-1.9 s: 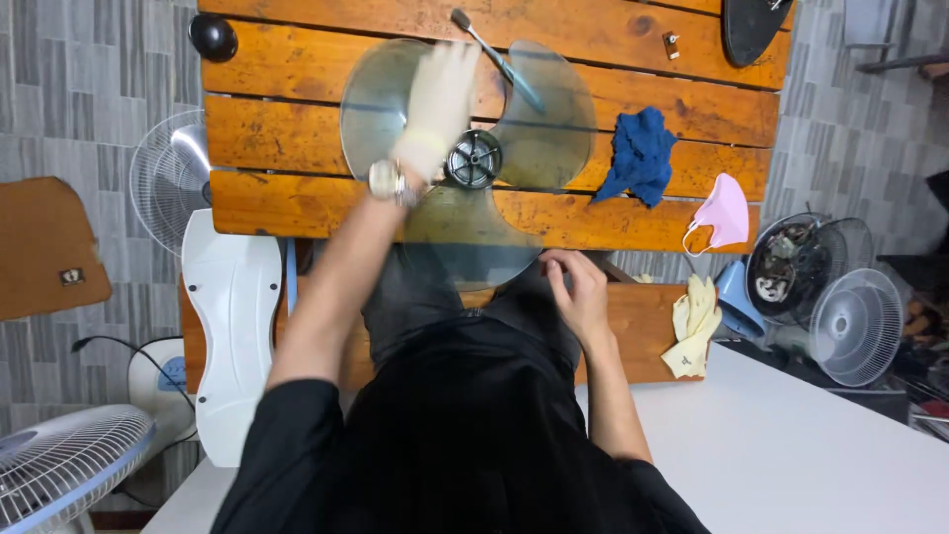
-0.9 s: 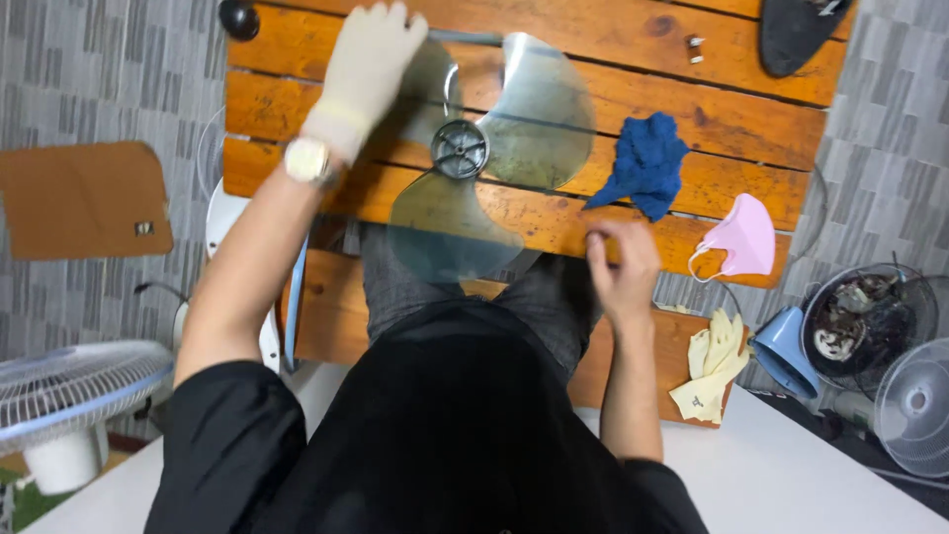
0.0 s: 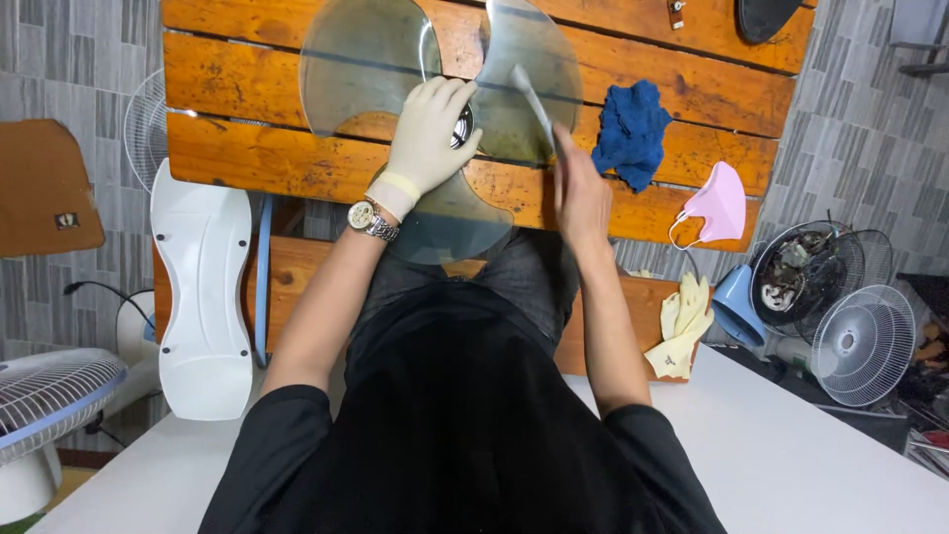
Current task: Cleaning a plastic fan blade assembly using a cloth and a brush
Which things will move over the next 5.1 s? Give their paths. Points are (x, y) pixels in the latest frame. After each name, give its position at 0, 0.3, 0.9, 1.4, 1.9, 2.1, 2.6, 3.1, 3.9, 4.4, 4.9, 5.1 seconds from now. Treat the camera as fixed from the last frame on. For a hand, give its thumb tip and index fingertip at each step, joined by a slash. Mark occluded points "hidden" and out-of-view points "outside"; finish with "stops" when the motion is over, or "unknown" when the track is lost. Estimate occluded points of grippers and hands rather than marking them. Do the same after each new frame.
translucent three-blade fan propeller: (445, 120) (447, 114) (451, 118) (445, 122) (431, 122) (425, 122) (422, 122) (430, 120) (426, 115) (423, 115) (427, 119) (431, 123)
gray-blue toothbrush: (549, 131) (534, 114) (543, 154) (497, 150) (474, 139) (472, 135) (477, 138) (479, 158) (482, 135) (480, 140) stops
left hand: (480, 128)/(477, 88) (479, 125)/(474, 85) (456, 110)/(458, 83) (473, 142)/(441, 76) (466, 140)/(443, 76) (463, 141)/(445, 79) (463, 141)/(456, 88) (459, 140)/(460, 90) (468, 133)/(470, 93) (465, 135)/(469, 92) (464, 136)/(462, 77) (468, 137)/(461, 79)
right hand: (560, 161)/(557, 126) (553, 155)/(547, 124) (557, 189)/(549, 162) (518, 180)/(502, 152) (515, 179)/(482, 134) (514, 160)/(466, 118) (512, 164)/(480, 129) (507, 179)/(477, 144) (505, 159)/(486, 127) (502, 166)/(488, 133) (495, 178)/(480, 142) (521, 178)/(475, 128)

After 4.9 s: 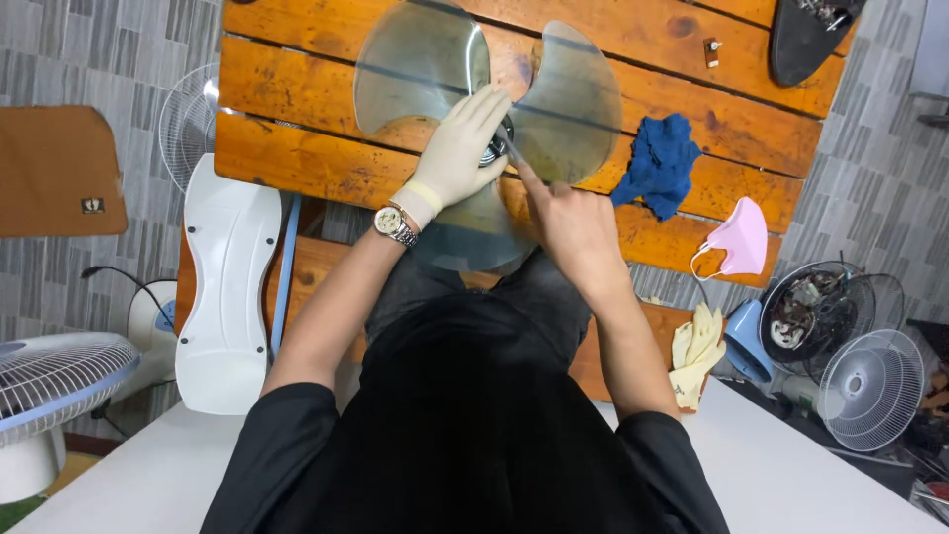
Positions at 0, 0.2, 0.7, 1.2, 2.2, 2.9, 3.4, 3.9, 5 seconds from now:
gray-blue toothbrush: (523, 168) (526, 163) (529, 162) (535, 190) (529, 207) (510, 197) (525, 198) (524, 191) (611, 192)
left hand: (507, 154)/(512, 98) (511, 155)/(510, 99) (510, 158)/(508, 105) (505, 161)/(498, 111) (478, 181)/(475, 134) (484, 183)/(462, 138) (488, 185)/(465, 140) (495, 176)/(464, 139) (500, 181)/(489, 98)
right hand: (536, 197)/(525, 160) (561, 198)/(521, 147) (537, 195)/(528, 162) (550, 218)/(535, 196) (540, 229)/(528, 203) (503, 214)/(502, 201) (523, 206)/(511, 194) (519, 204)/(512, 190) (622, 222)/(622, 196)

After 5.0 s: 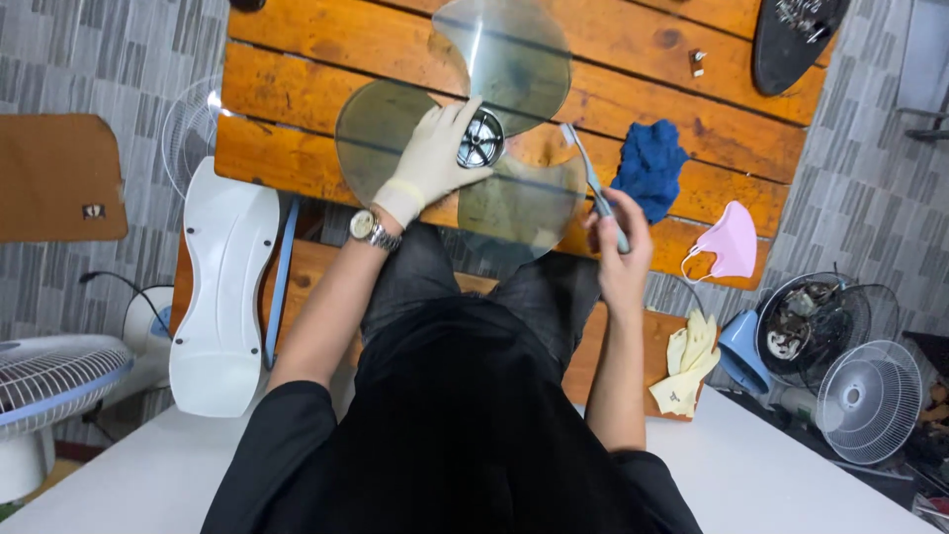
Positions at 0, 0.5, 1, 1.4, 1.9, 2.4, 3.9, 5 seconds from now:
gray-blue toothbrush: (596, 187) (501, 183) (501, 176) (497, 183) (500, 158) (497, 167) (494, 177) (487, 182)
left hand: (490, 179)/(480, 97) (491, 167)/(480, 95) (498, 165)/(482, 90) (492, 165)/(475, 85) (492, 160)/(475, 80) (484, 161)/(476, 81) (481, 173)/(472, 95) (476, 169)/(459, 94)
right hand: (607, 216)/(607, 191) (508, 234)/(509, 196) (506, 220)/(506, 182) (505, 231)/(506, 193) (498, 206)/(503, 171) (493, 208)/(495, 168) (497, 222)/(496, 177) (497, 236)/(492, 193)

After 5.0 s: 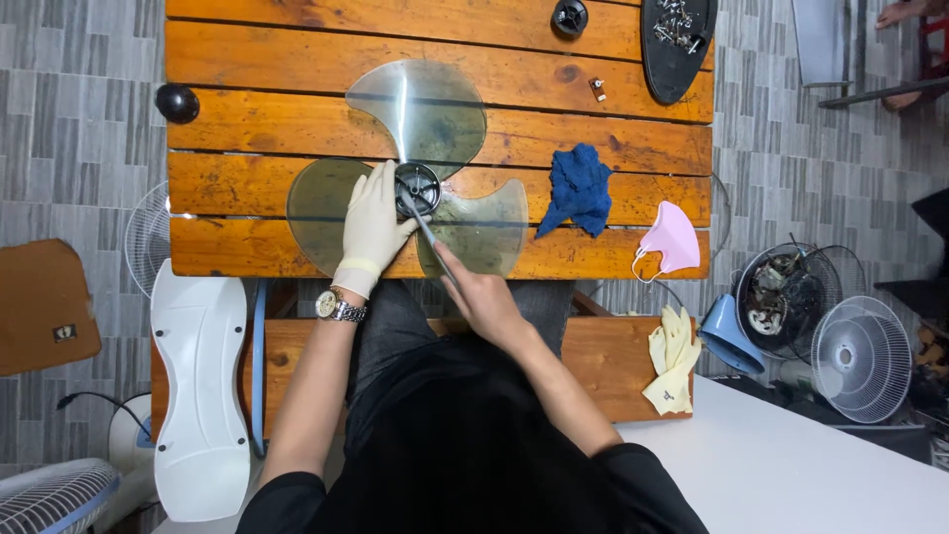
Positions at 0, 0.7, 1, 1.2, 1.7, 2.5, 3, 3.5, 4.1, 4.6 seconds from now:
gray-blue toothbrush: (429, 234) (613, 263) (651, 218) (583, 208) (523, 224) (828, 201) (507, 173) (464, 198) (488, 196) (453, 216)
right hand: (448, 281)/(435, 243) (512, 213)/(494, 215) (529, 235)/(520, 223) (564, 237)/(546, 252) (521, 249)/(529, 256) (699, 223)/(707, 177) (567, 230)/(547, 210) (495, 235)/(498, 219) (502, 238)/(500, 211) (472, 249)/(461, 221)

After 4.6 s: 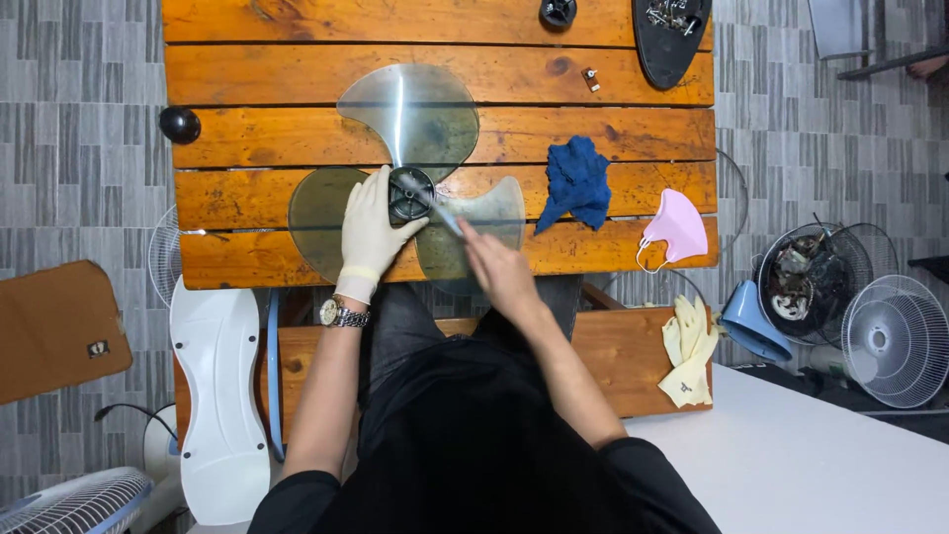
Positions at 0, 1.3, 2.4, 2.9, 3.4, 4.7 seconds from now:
left hand: (428, 221)/(386, 165) (428, 221)/(385, 167) (428, 220)/(385, 167) (431, 221)/(375, 178) (391, 231)/(383, 176) (428, 215)/(429, 177)
right hand: (468, 249)/(454, 222) (477, 244)/(465, 212) (470, 237)/(457, 216) (480, 250)/(466, 225) (477, 253)/(463, 229) (433, 215)/(430, 207)

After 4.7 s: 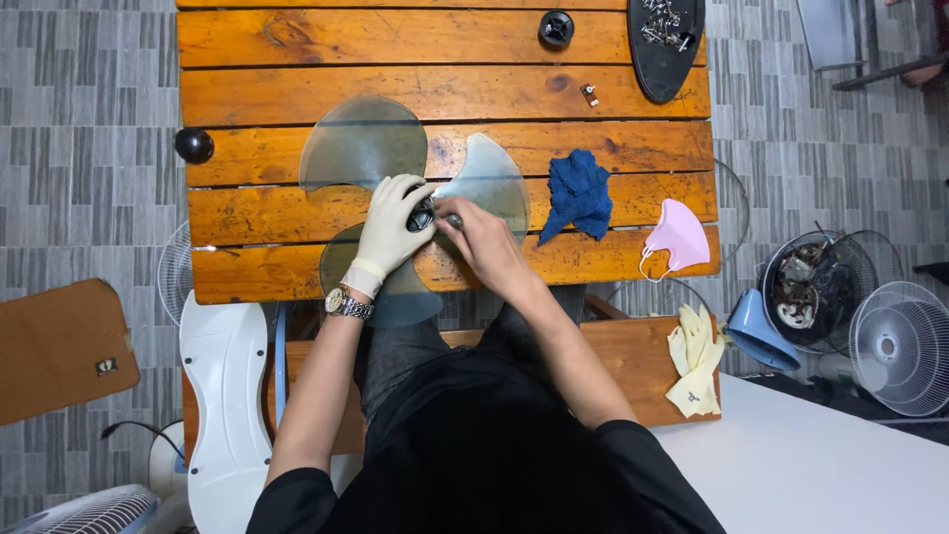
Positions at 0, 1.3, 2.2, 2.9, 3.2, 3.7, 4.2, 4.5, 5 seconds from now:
gray-blue toothbrush: (442, 217) (434, 212) (439, 216) (484, 221) (452, 220) (430, 227) (428, 227) (421, 230) (431, 227)
left hand: (433, 224)/(434, 188) (432, 222)/(429, 185) (431, 228)/(425, 184) (446, 211)/(412, 171) (435, 223)/(412, 170) (425, 223)/(414, 171) (429, 229)/(416, 175) stops
right hand: (439, 223)/(435, 216) (432, 219)/(430, 212) (437, 225)/(434, 218) (501, 231)/(490, 226) (477, 226)/(467, 223) (435, 233)/(428, 225) (432, 228)/(428, 225) (408, 232)/(415, 228) (420, 224)/(427, 223)

